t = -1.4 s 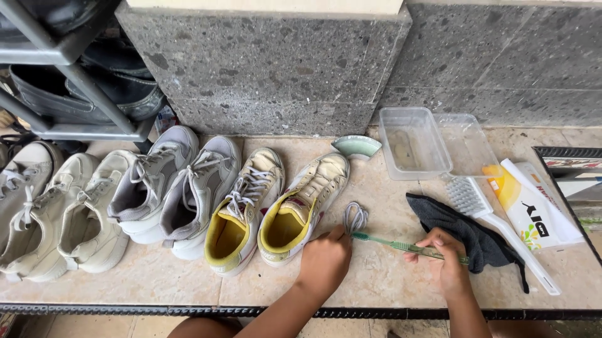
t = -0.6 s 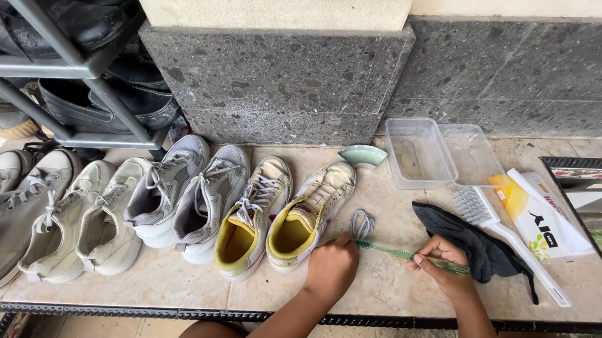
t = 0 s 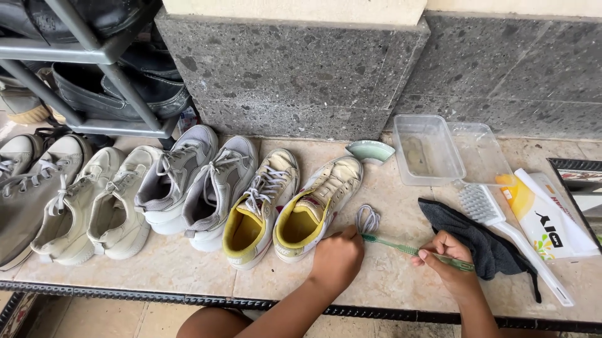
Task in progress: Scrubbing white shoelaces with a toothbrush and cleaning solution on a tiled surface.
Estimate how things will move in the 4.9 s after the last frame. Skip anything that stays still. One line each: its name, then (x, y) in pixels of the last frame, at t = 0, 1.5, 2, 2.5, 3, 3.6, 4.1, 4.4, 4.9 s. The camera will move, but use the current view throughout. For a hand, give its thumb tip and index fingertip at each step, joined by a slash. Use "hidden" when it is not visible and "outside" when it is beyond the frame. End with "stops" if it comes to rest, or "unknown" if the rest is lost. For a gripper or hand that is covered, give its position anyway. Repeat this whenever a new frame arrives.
left hand: (346, 250)/(350, 252) (353, 248)/(353, 253) (354, 249)/(354, 250) stops
right hand: (423, 252)/(441, 256) (424, 253)/(435, 256) (426, 249)/(434, 252) (426, 249)/(433, 251) (426, 251)/(430, 252) stops

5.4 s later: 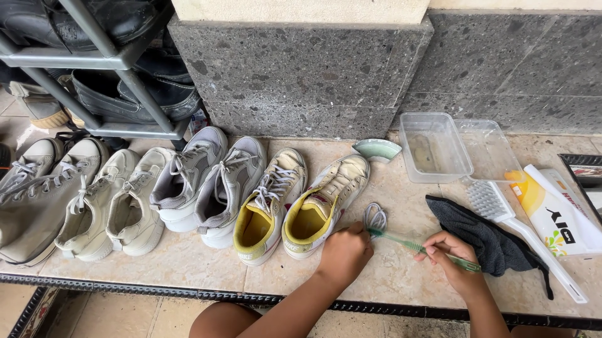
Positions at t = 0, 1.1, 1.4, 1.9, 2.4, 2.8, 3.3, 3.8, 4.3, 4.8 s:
green toothbrush: (422, 250) (428, 248) (425, 249) (428, 239) (413, 191) (396, 174) (397, 173) (397, 168) (430, 186) (428, 242)
left hand: (366, 245)/(359, 247) (367, 245)/(360, 245) (368, 244)/(360, 246) (367, 244)/(360, 245) (364, 244)/(363, 246) (364, 243)/(363, 246) (364, 244)/(364, 245) (363, 243)/(363, 246) (354, 248)/(361, 244) (380, 245)/(367, 230)
right hand: (428, 248)/(425, 251) (430, 249)/(424, 248) (430, 250)/(425, 249) (432, 241)/(432, 240) (423, 202)/(423, 195) (402, 184)/(404, 177) (402, 178)/(404, 172) (406, 182)/(408, 176) (443, 206)/(442, 196) (448, 250)/(441, 240)

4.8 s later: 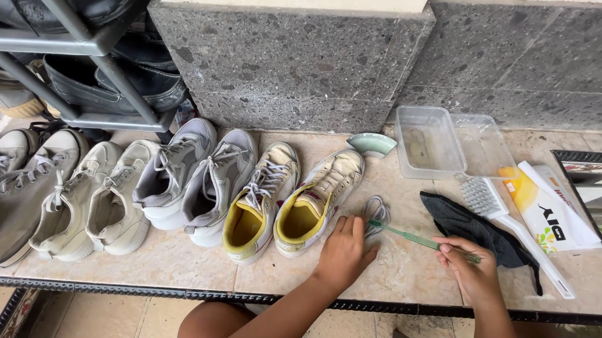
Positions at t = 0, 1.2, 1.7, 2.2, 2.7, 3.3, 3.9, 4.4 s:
green toothbrush: (423, 241) (408, 243) (413, 236) (411, 239) (403, 250) (405, 250) (417, 241) (412, 254)
left hand: (375, 245)/(362, 229) (353, 252)/(366, 233) (357, 239)/(365, 237) (357, 238)/(360, 244) (361, 234)/(356, 242) stops
right hand: (444, 250)/(436, 239) (425, 262)/(411, 240) (425, 257)/(420, 235) (424, 261)/(417, 238) (416, 265)/(403, 248) (418, 267)/(405, 247) (429, 260)/(422, 239) (428, 270)/(420, 252)

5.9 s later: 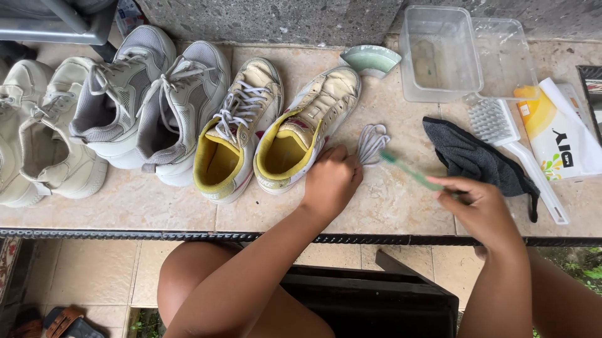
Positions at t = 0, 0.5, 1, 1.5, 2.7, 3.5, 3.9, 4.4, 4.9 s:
green toothbrush: (424, 179) (426, 176) (408, 174) (403, 174) (421, 164) (384, 75) (381, 76) (424, 43) (404, 127)
bundled white shoelace: (371, 146) (370, 146) (373, 145) (377, 148) (380, 153) (377, 156) (377, 156) (377, 157) (374, 151)
left hand: (355, 163)/(348, 167) (358, 165)/(349, 171) (359, 166)/(355, 170) (358, 170)/(357, 171) (358, 171)/(356, 171) (350, 174)/(352, 176) (346, 174)/(351, 177) (348, 175)/(352, 177) (347, 169)/(352, 172)
right hand: (437, 199)/(429, 178) (437, 192)/(429, 174) (421, 198)/(413, 178) (417, 192)/(410, 176) (430, 184)/(427, 162) (386, 87)/(379, 74) (385, 86)/(378, 74) (428, 73)/(429, 40) (412, 144)/(409, 130)

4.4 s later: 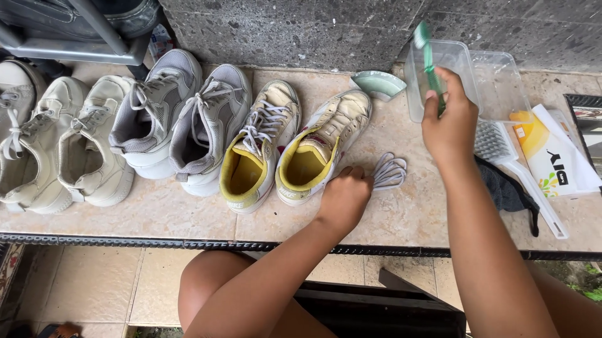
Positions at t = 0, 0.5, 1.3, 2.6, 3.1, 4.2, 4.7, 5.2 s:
green toothbrush: (431, 73) (413, 146) (414, 186) (425, 183) (423, 187) (432, 191) (436, 188) (421, 188)
bundled white shoelace: (388, 173) (384, 167) (380, 160) stops
left hand: (359, 190)/(364, 192) (359, 184)/(364, 187) (357, 180)/(358, 182) (359, 178)/(360, 182) (349, 185)/(357, 181) (358, 180)/(359, 185) stops
right hand: (435, 99)/(435, 70) (421, 161)/(418, 148) (426, 201)/(421, 186) (435, 199)/(432, 188) (433, 201)/(429, 188) (446, 205)/(441, 193) (449, 202)/(443, 191) (433, 203)/(427, 191)

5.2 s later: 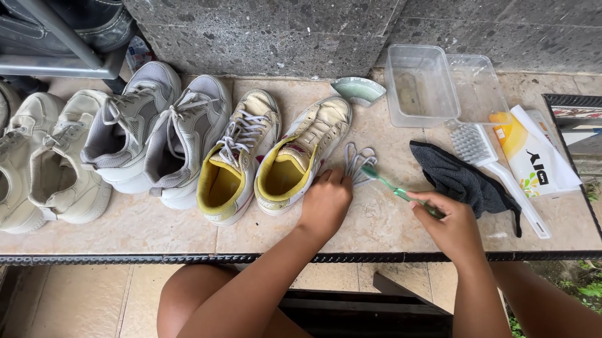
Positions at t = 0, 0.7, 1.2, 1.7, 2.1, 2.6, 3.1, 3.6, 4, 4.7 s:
green toothbrush: (403, 192) (401, 186) (391, 194) (399, 185) (392, 188) (396, 187) (394, 194) (407, 167) (390, 123) (396, 124)
bundled white shoelace: (358, 165) (361, 166) (367, 170) stops
right hand: (415, 207)/(408, 195) (412, 204)/(407, 191) (404, 211)/(397, 200) (410, 202)/(405, 191) (404, 205)/(396, 192) (410, 206)/(406, 191) (410, 208)/(406, 196) (415, 194)/(410, 182) (393, 163)/(388, 128) (401, 155)/(402, 128)

